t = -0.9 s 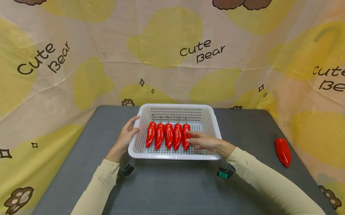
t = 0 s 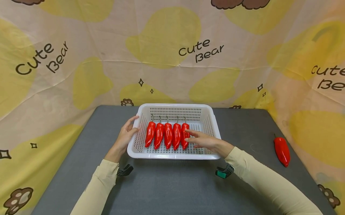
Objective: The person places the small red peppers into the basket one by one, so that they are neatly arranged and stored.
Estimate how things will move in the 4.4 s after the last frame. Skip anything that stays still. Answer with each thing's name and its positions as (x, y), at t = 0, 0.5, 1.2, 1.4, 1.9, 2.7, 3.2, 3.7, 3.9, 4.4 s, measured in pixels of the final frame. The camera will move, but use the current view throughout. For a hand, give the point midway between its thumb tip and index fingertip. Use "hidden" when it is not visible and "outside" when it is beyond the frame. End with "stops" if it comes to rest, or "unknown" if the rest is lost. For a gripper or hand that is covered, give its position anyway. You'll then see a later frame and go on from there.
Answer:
right hand: (183, 135) (184, 135) (185, 130) (187, 126) (201, 124) (233, 132) (249, 136) (267, 139) (276, 140) (284, 141)

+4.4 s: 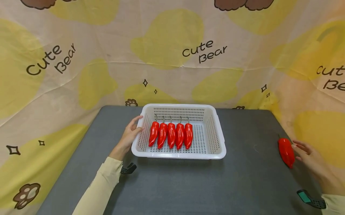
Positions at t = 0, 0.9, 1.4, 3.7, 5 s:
small red pepper: (286, 152) (285, 151) (285, 151) (269, 137) (264, 136)
right hand: (288, 142) (291, 146) (289, 148) (275, 140) (266, 138)

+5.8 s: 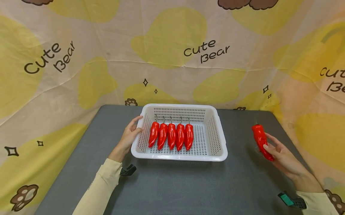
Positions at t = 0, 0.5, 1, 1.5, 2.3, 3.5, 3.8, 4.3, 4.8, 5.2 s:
small red pepper: (262, 142) (263, 142) (258, 140) (249, 138) (239, 132) (220, 124) (211, 126) (201, 130) stops
right hand: (263, 141) (265, 138) (256, 138) (249, 135) (238, 132) (217, 126) (207, 128) (197, 131) stops

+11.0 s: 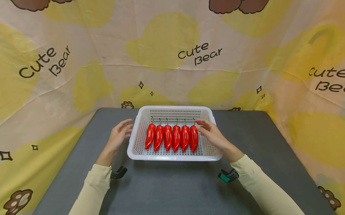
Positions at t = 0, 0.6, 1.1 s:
right hand: (194, 125) (201, 124) (205, 123)

